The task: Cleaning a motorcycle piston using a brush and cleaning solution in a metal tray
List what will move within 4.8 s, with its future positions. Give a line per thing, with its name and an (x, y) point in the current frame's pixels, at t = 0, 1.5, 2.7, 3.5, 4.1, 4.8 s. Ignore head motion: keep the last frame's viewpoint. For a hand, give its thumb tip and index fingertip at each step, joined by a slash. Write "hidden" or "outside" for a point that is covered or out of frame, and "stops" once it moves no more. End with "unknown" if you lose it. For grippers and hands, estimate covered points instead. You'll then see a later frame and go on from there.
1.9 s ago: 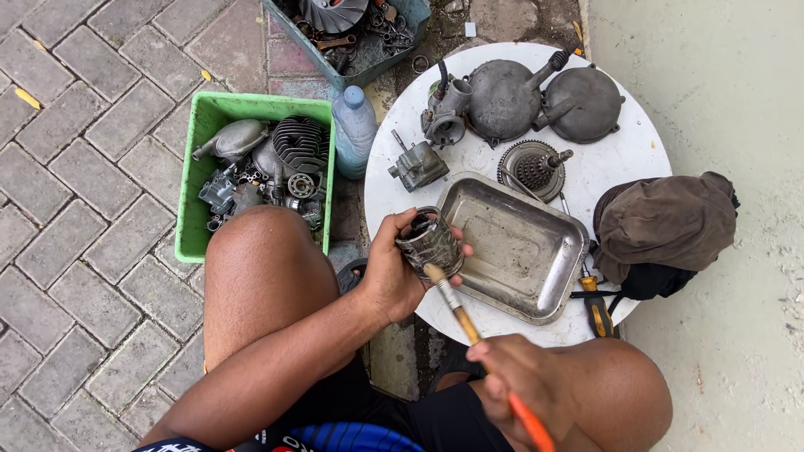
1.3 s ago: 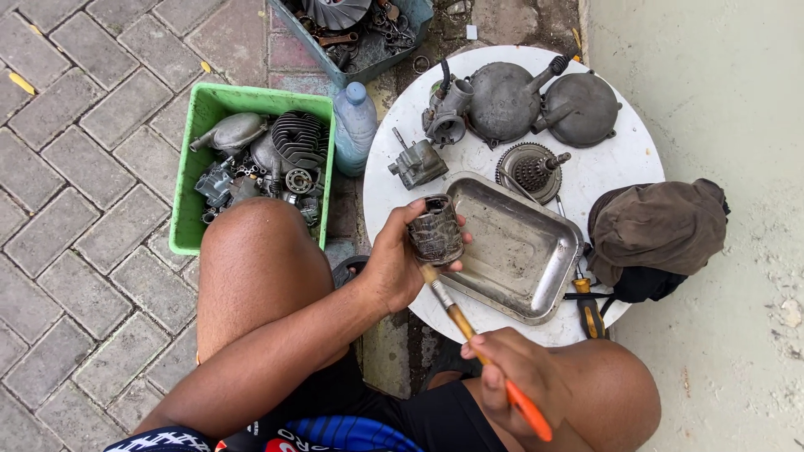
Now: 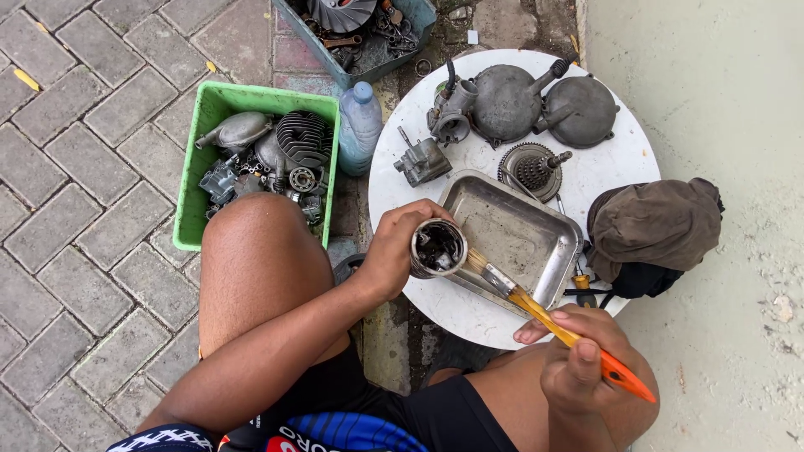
dirty metal motorcycle piston: (437, 247) (434, 263) (442, 266) (445, 261) (450, 263) (458, 277)
orange-handled paintbrush: (553, 323) (511, 302) (499, 326) (525, 316) (548, 304) (581, 318)
left hand: (424, 209)/(450, 227) (445, 226)/(434, 244) (444, 229)/(456, 245) (461, 235)/(455, 241) (433, 233)/(459, 237) (428, 261)/(460, 257)
right hand: (588, 337)/(560, 318) (522, 294)/(501, 296) (519, 343)/(495, 320) (545, 331)/(530, 311) (584, 309)/(555, 298) (644, 333)/(600, 317)

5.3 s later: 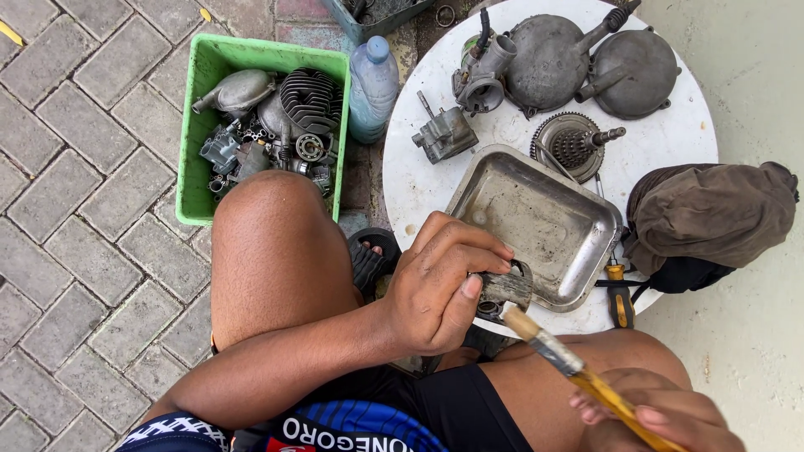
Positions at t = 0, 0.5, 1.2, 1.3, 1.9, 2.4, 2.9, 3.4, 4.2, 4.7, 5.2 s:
dirty metal motorcycle piston: (502, 290) (502, 280) (497, 243) (509, 250) (468, 224) (466, 209) (506, 236) (522, 222) (500, 189) (485, 201) (485, 203)
orange-handled paintbrush: (595, 388) (553, 373) (568, 335) (592, 321) (492, 342) (513, 317) (593, 327) (650, 255) (606, 242) (543, 265) (550, 271)
left hand: (473, 281)/(503, 269) (486, 265)/(501, 254) (486, 217)/(495, 223) (505, 237)/(509, 217) (466, 196)/(484, 209) (464, 180)/(487, 204) (525, 219)/(524, 234) (531, 251)/(517, 199) (491, 171)/(502, 151) (486, 164)/(496, 172) (494, 165)/(499, 173)
right hand: (638, 448)/(640, 411) (589, 405)/(569, 372) (580, 368)/(569, 338) (615, 355)/(602, 328) (484, 373)/(484, 349) (509, 337)/(512, 322) (624, 329)/(604, 326) (668, 239)/(654, 250) (643, 246)/(602, 234) (557, 275)/(532, 264) (564, 280)/(535, 272)

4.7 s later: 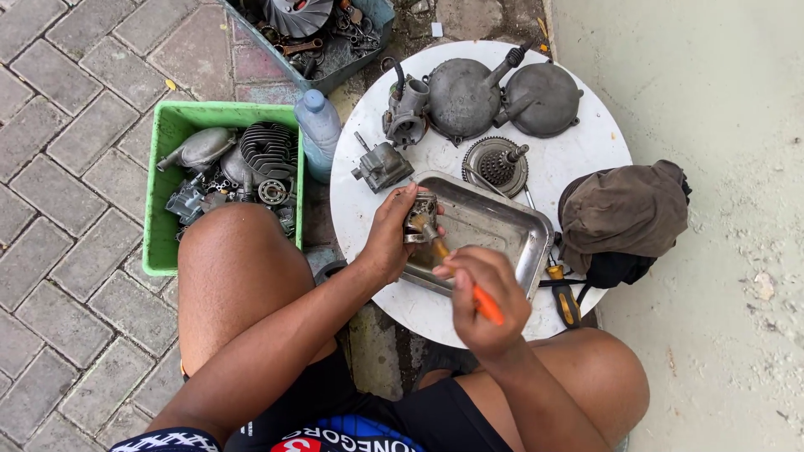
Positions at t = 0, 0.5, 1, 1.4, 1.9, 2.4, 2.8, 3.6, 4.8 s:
orange-handled paintbrush: (452, 264) (457, 269) (487, 260) (452, 269) (453, 284) (478, 268) (476, 275) (475, 291) (503, 273)
left hand: (413, 185)/(428, 192) (419, 185)/(431, 192) (424, 195)/(432, 209) (424, 192)/(429, 214) (419, 197)/(426, 209) (422, 193)/(433, 195) (409, 191)/(425, 206) (390, 180)/(433, 198) (400, 189)/(441, 206)
right hand: (463, 271)/(445, 265) (466, 273)/(448, 271) (499, 257)/(479, 260) (452, 275)/(447, 274) (461, 285)/(445, 280) (501, 262)/(476, 260) (500, 269)/(470, 267) (502, 285)/(473, 282) (539, 264)/(506, 265)

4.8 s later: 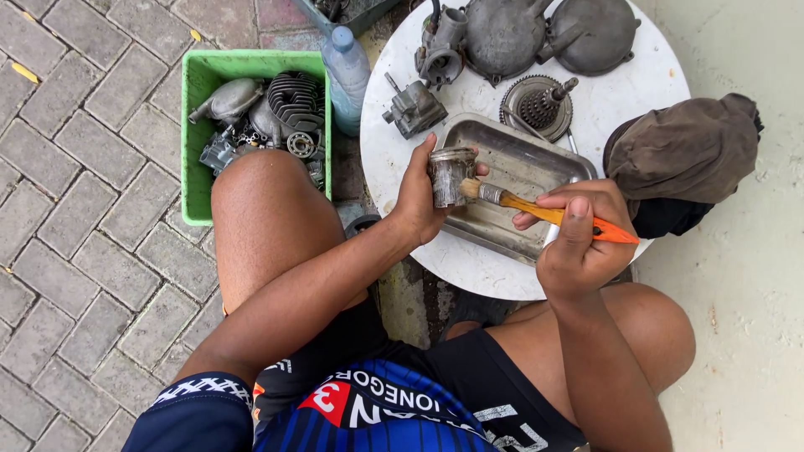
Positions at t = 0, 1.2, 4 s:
dirty metal motorcycle piston: (452, 178) (451, 194) (465, 160)
orange-handled paintbrush: (545, 213) (517, 248) (580, 332)
left hand: (432, 133)/(475, 153) (421, 139)/(460, 167) (468, 174)/(475, 132)
right hand: (587, 201)/(548, 206) (542, 252)/(516, 239) (671, 375)/(655, 343)

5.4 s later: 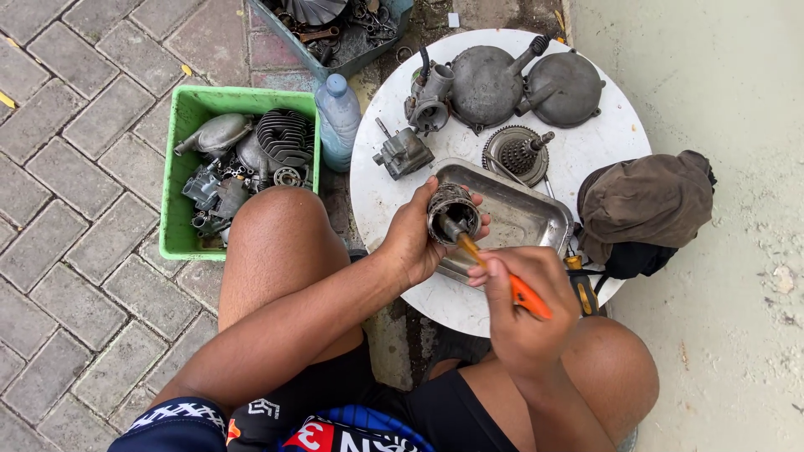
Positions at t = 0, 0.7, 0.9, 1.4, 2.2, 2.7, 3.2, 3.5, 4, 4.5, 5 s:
dirty metal motorcycle piston: (454, 215) (453, 222) (457, 221) (455, 216) (463, 236) (450, 239) (439, 242) (434, 234) stops
orange-handled paintbrush: (490, 265) (500, 294) (484, 273) (480, 264) (497, 265) (505, 285) (496, 284) (512, 260) (513, 263) (499, 274) (505, 280)
left hand: (434, 178)/(468, 194) (450, 181)/(473, 191) (454, 194)/(464, 192) (445, 189)/(466, 203) (463, 198)/(469, 204) (459, 207)/(448, 214) (448, 204)/(441, 212) (435, 194)/(433, 210) (431, 191)/(439, 206) (426, 199)/(438, 208) (426, 200)/(444, 210)
right hand: (496, 260)/(486, 256) (522, 312)/(507, 299) (488, 275)/(477, 270) (484, 260)/(472, 257) (485, 255)/(480, 246) (510, 273)/(497, 273) (503, 265)/(485, 273) (538, 239)/(510, 256) (533, 261)/(510, 266) (513, 278)/(493, 279) (538, 276)/(505, 281)

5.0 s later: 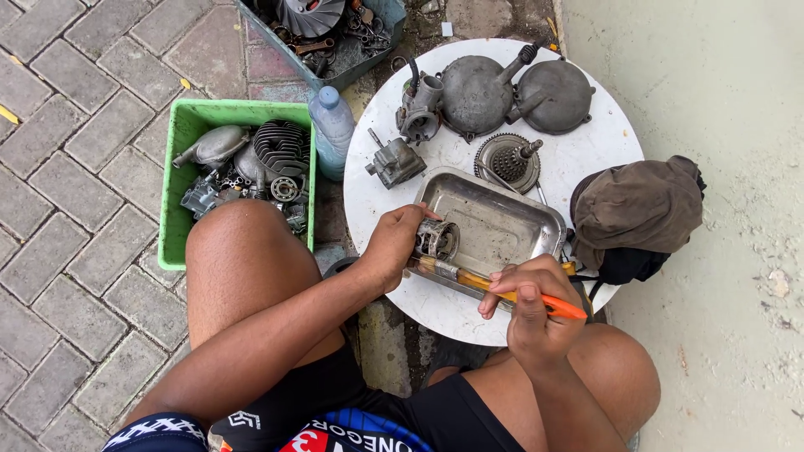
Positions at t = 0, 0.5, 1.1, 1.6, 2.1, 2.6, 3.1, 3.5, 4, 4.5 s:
dirty metal motorcycle piston: (436, 240) (436, 237) (439, 246) (444, 250) (443, 224) (441, 218) (439, 214) (438, 221) stops
orange-handled paintbrush: (498, 289) (525, 267) (515, 270) (525, 272) (495, 270) (454, 302) (488, 287) (478, 297) (488, 277) (483, 280)
left hand: (421, 208)/(440, 218) (424, 203)/(435, 216) (432, 207)/(441, 225) (442, 222)/(445, 226) (438, 208)/(442, 205) (416, 187)/(453, 213) (407, 190)/(444, 209) stops
right hand: (529, 285)/(498, 290) (561, 278)/(528, 275) (536, 265)/(511, 271) (565, 263)/(531, 273) (487, 291)/(481, 279) (466, 325)/(460, 306) (492, 306)/(482, 297) (491, 316)/(476, 302) (499, 299)/(483, 290) (496, 297)/(484, 288)

